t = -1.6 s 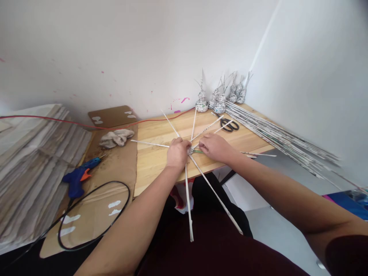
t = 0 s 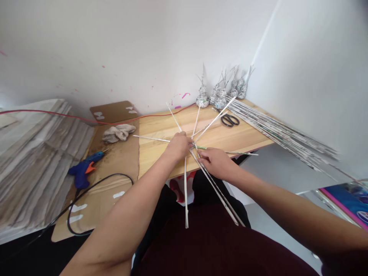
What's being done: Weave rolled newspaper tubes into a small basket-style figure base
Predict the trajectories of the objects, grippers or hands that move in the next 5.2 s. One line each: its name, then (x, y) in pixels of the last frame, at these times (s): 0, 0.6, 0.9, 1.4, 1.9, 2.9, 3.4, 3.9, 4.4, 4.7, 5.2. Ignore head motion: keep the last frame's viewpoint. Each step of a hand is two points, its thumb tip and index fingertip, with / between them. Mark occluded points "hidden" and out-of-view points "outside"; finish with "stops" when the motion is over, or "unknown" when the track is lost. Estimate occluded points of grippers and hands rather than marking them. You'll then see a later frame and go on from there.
left hand: (191, 145)/(193, 143) (187, 151)/(192, 144) (189, 150)/(192, 144) (189, 152)/(192, 144) (193, 151)/(192, 144) (190, 154)/(192, 145) (190, 154)/(193, 143) (188, 152)/(193, 145) stops
right hand: (200, 159)/(201, 161) (191, 165)/(197, 165) (193, 154)/(194, 165) (191, 173)/(189, 163) (180, 172)/(184, 173) (221, 141)/(215, 142) (199, 147)/(196, 150) (197, 151)/(194, 152) (195, 149)/(195, 153) (196, 148)/(193, 151) (194, 148)/(193, 150)

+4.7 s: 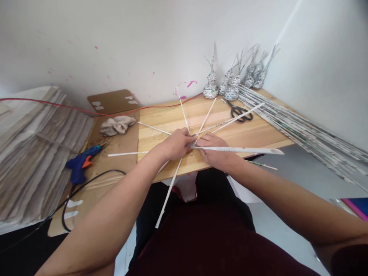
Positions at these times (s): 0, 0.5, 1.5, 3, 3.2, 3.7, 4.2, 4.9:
left hand: (190, 149)/(197, 143) (190, 148)/(195, 147) (191, 147)/(196, 148) (185, 147)/(188, 147) (186, 146)/(189, 147) (192, 149)/(191, 145) (192, 148)/(196, 143) (193, 147)/(197, 145)
right hand: (200, 146)/(196, 149) (198, 146)/(196, 149) (194, 148)/(193, 146) (197, 147)/(195, 151) (198, 151)/(194, 153) (202, 157)/(191, 153) (202, 140)/(199, 144) (195, 134)/(196, 133)

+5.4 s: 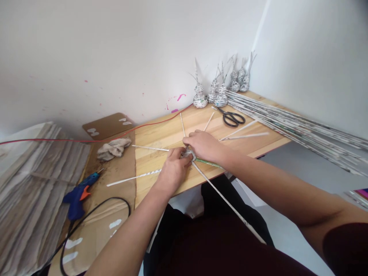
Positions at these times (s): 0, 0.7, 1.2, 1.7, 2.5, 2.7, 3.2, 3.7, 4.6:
right hand: (189, 148)/(187, 146) (187, 146)/(185, 142) (187, 147)/(185, 147) (181, 150)/(180, 152) (180, 149)/(179, 150) (182, 148)/(179, 150) (188, 147)/(190, 147) (194, 146)/(191, 148) (199, 142)/(196, 137)

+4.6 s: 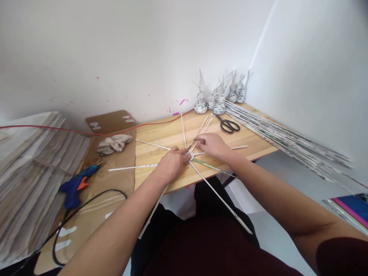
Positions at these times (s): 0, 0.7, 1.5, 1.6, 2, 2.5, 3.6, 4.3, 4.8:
left hand: (189, 160)/(190, 160) (189, 159)/(192, 159) (188, 160)/(192, 159) (188, 160)/(192, 159) (189, 159)/(192, 159) (188, 161)/(192, 161) (189, 161)/(191, 163) (188, 159)/(196, 155) (187, 160)/(197, 156)
right hand: (198, 144)/(195, 139) (197, 147)/(195, 148) (193, 147)/(195, 148) (193, 148)/(194, 148) (194, 151)/(195, 154) (194, 151)/(196, 153) (196, 156)/(196, 157) (200, 158)/(199, 161) (204, 163)/(206, 164)

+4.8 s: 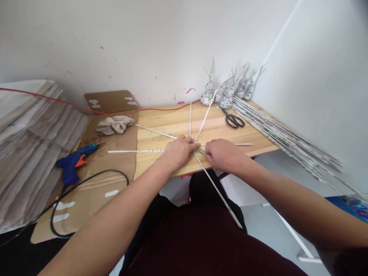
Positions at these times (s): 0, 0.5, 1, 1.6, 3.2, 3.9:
right hand: (208, 153)/(209, 155) (208, 150)/(204, 150) (208, 171)/(200, 168) (200, 162)/(196, 160) (198, 163)/(191, 158) unknown

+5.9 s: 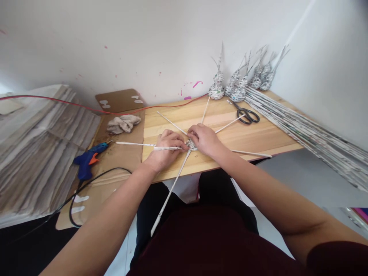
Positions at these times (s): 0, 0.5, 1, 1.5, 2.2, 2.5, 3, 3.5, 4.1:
left hand: (187, 148)/(187, 151) (183, 153)/(185, 151) (178, 153)/(180, 152) (171, 150)/(172, 150) (161, 137)/(162, 137) (162, 137)/(167, 135) (185, 144)/(184, 144) (187, 147)/(187, 145) (184, 147)/(188, 148)
right hand: (188, 134)/(188, 134) (186, 140)/(187, 136) (188, 140)/(188, 138) stops

